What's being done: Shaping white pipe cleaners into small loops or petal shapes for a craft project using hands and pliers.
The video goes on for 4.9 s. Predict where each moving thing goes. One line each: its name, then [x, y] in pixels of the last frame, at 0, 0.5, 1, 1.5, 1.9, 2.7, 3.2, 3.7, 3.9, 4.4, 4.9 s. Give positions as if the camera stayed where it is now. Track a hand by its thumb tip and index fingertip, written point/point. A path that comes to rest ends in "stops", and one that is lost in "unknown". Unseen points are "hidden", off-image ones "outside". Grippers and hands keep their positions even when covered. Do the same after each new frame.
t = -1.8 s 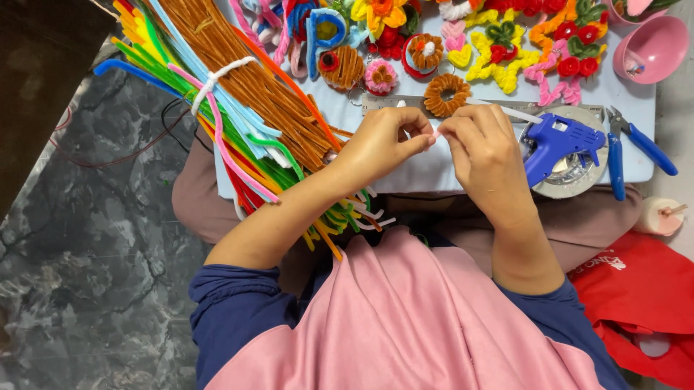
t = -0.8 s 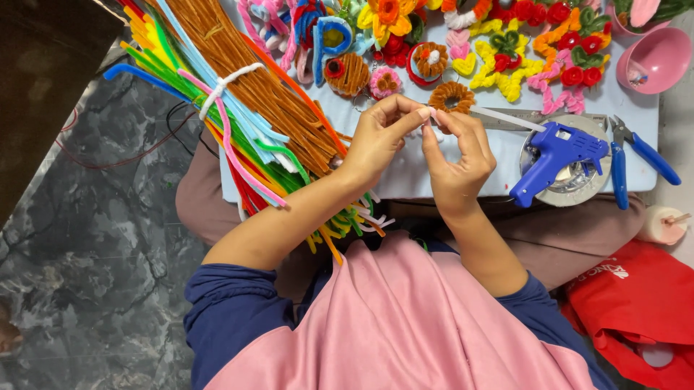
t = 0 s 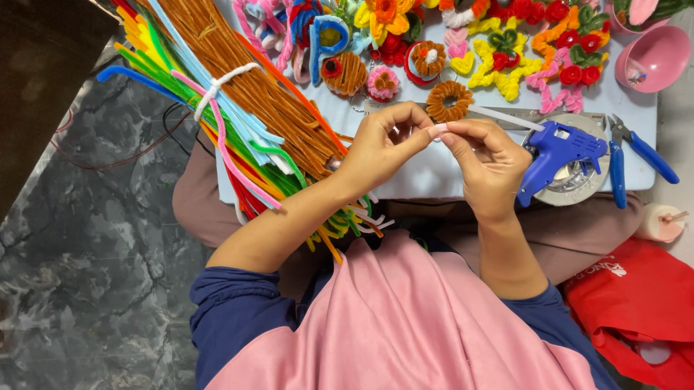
short pale pink pipe cleaner piece: [438, 130] [450, 134] [452, 142] [444, 146] [463, 130] [454, 132] [455, 131] [457, 137] [455, 139] [466, 128] [459, 120]
short white pipe cleaner piece: [405, 113] [405, 113] [405, 113] [405, 113] [426, 116] [460, 121] [461, 117] [458, 124] [452, 102] [457, 109] [461, 115]
left hand: [436, 131]/[434, 134] [439, 135]/[445, 131] [434, 138]/[444, 139] [425, 133]/[426, 144] [430, 119]/[439, 123] [454, 128]/[459, 118] [461, 129]/[463, 111] [460, 119]/[460, 117] [451, 97]/[452, 95] [443, 116]/[447, 120] [454, 122]/[452, 120]
right hand: [443, 132]/[451, 124] [451, 135]/[458, 130] [455, 139]/[459, 136] [451, 140]/[451, 141] [471, 133]/[474, 135] [453, 136]/[466, 124] [456, 130]/[468, 124] [463, 126]/[471, 121] [465, 127]/[465, 124] [464, 130]/[473, 128] [459, 124]/[463, 124]

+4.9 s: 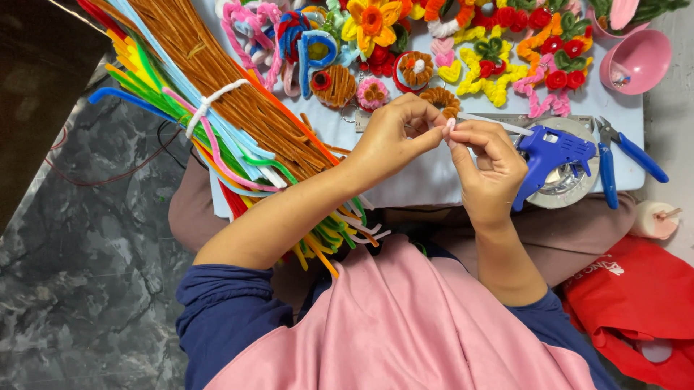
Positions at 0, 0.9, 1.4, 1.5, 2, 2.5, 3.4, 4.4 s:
left hand: [444, 130]/[442, 129] [446, 141]/[440, 136] [441, 142]/[434, 143] [443, 144]/[433, 141] [446, 139]/[434, 140] [445, 135]/[433, 137] [438, 127]/[444, 113] [438, 131]/[440, 115]
right hand: [449, 133]/[453, 133] [450, 135]/[467, 123] [446, 137]/[463, 123] [447, 138]/[465, 122] [445, 140]/[461, 125] [444, 138]/[452, 131] [445, 137]/[465, 127] [447, 135]/[457, 127]

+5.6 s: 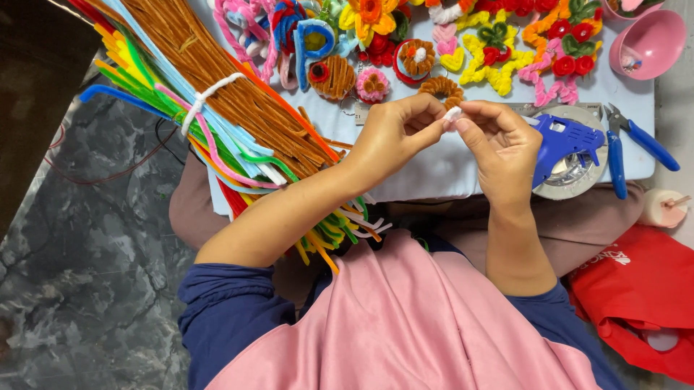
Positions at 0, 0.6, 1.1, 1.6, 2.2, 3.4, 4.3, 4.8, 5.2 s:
short white pipe cleaner piece: [452, 113] [458, 115] [457, 116] [449, 123] [447, 113] [440, 116] [442, 112] [445, 117] [441, 122]
left hand: [448, 124]/[448, 124] [444, 126]/[443, 123] [448, 128]/[450, 116] [449, 128]/[449, 129] [449, 124]/[444, 110] [449, 119]/[453, 108] [447, 119]/[444, 103] [446, 117]/[448, 109] [441, 125]/[444, 115]
right hand: [451, 118]/[458, 107] [455, 117]/[456, 114] [455, 123]/[471, 105] [447, 133]/[465, 122] [449, 124]/[457, 120] [450, 123]/[453, 117] [450, 127]/[460, 117] [447, 123]/[452, 119] [452, 130]/[452, 121]

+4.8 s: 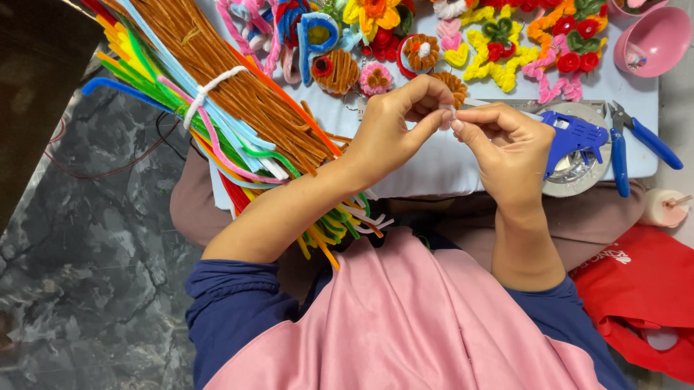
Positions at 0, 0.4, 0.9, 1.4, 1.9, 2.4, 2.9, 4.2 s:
left hand: [451, 112]/[453, 104] [445, 120]/[448, 111] [447, 130]/[449, 106] [447, 135]/[437, 114] [449, 127]/[442, 105] [450, 121]/[432, 109] [450, 123]/[435, 104] [450, 124]/[450, 100]

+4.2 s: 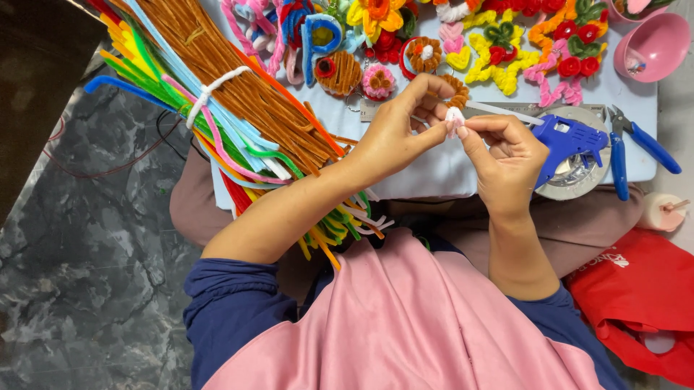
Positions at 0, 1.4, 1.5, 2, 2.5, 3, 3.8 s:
left hand: [453, 125]/[453, 102] [455, 111]/[454, 105] [455, 112]/[455, 105] [452, 109]/[455, 96] [458, 116]/[459, 103] [468, 126]/[470, 110] [456, 120]/[460, 113]
right hand: [460, 126]/[468, 122] [451, 121]/[462, 110] [456, 118]/[464, 108] [447, 124]/[466, 103] [455, 123]/[465, 112] [467, 121]/[473, 111] [454, 125]/[464, 118]

